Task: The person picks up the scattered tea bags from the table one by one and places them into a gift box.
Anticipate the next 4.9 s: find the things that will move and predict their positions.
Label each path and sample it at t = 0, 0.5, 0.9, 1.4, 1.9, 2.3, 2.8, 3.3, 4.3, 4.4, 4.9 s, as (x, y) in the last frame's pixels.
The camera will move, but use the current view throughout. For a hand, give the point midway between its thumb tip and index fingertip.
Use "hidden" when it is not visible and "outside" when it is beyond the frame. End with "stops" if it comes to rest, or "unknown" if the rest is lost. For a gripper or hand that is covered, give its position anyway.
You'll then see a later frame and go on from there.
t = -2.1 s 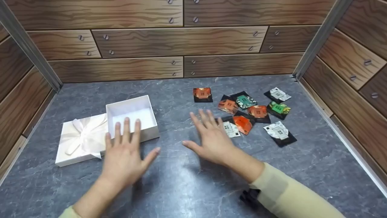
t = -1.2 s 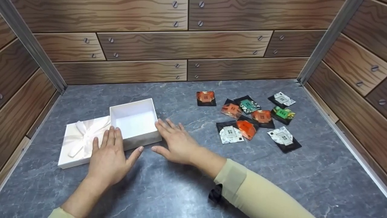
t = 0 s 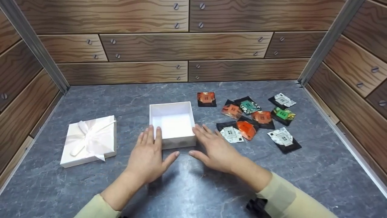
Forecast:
open white gift box: (172, 124) (180, 129) stops
left hand: (175, 142) (183, 148) (177, 138) (175, 132) stops
right hand: (197, 142) (206, 148) (207, 149) (207, 150) (210, 148) (228, 139) (243, 128) (236, 130) (237, 132) (237, 132) (240, 129)

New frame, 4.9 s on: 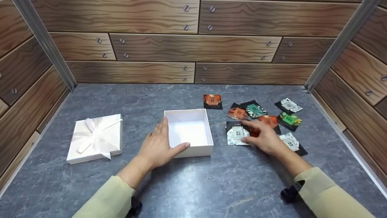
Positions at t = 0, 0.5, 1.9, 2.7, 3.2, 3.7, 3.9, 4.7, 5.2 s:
white and black tea bag: (238, 133) (231, 122) (177, 126) (177, 131) (177, 132) stops
right hand: (246, 132) (240, 121) (189, 125) (187, 130) (187, 129) (188, 126) (188, 126) (220, 113) (278, 120)

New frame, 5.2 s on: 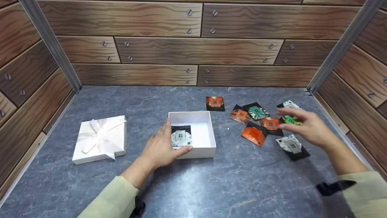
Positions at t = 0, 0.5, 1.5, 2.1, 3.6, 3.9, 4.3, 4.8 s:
white and black tea bag: (293, 147) (293, 147) (292, 146) (291, 146) (236, 117) (212, 117) (190, 123) (181, 129)
right hand: (280, 121) (298, 139) (297, 146) (296, 146) (251, 122) (227, 120) (203, 125) (194, 131)

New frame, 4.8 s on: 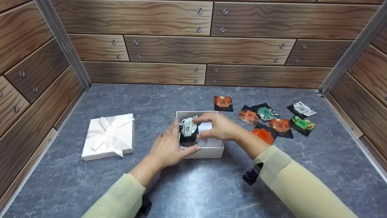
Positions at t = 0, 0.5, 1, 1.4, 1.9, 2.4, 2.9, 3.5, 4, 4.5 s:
right hand: (201, 131) (200, 136) (199, 135) (205, 128) (244, 110) (284, 111) (306, 118) (304, 125) stops

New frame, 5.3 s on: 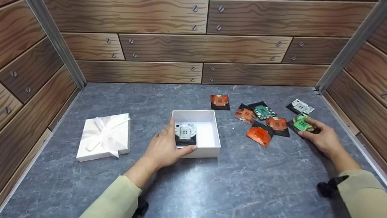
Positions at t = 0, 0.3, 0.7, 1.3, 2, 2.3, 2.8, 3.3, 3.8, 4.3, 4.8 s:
light green and black tea bag: (302, 124) (304, 123) (290, 107) (235, 106) (200, 119) (194, 123) (186, 126) (184, 130) (185, 130) stops
right hand: (304, 126) (309, 124) (298, 111) (246, 110) (211, 121) (203, 123) (196, 127) (193, 131) (194, 132) (198, 128) (247, 106)

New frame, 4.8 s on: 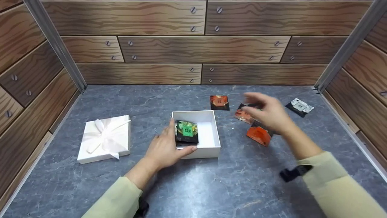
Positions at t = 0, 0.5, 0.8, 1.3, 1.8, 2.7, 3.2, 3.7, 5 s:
orange and black tea bag: (277, 126) (277, 126) (277, 126) (277, 125) (278, 124) (284, 124) (289, 108) (254, 101) (183, 128)
right hand: (246, 106) (290, 114) (290, 122) (284, 125) (283, 125) (292, 124) (296, 109) (263, 104) (193, 127)

